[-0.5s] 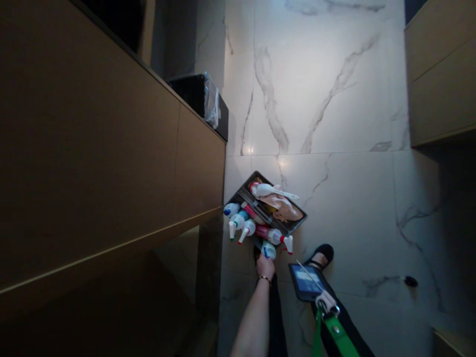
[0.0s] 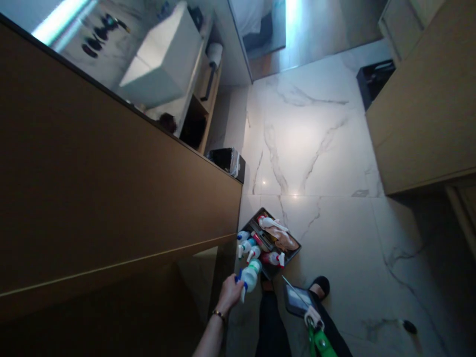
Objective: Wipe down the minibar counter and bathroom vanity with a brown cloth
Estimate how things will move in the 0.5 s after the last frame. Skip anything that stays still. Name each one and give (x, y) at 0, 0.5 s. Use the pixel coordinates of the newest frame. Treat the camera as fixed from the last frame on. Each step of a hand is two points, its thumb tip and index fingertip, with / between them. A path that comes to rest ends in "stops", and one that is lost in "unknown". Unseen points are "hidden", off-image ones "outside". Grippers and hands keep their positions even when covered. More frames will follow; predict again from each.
spray bottle with green label and blue trigger: (249, 277) (256, 161)
left hand: (242, 281)/(241, 284) (214, 174)/(211, 190)

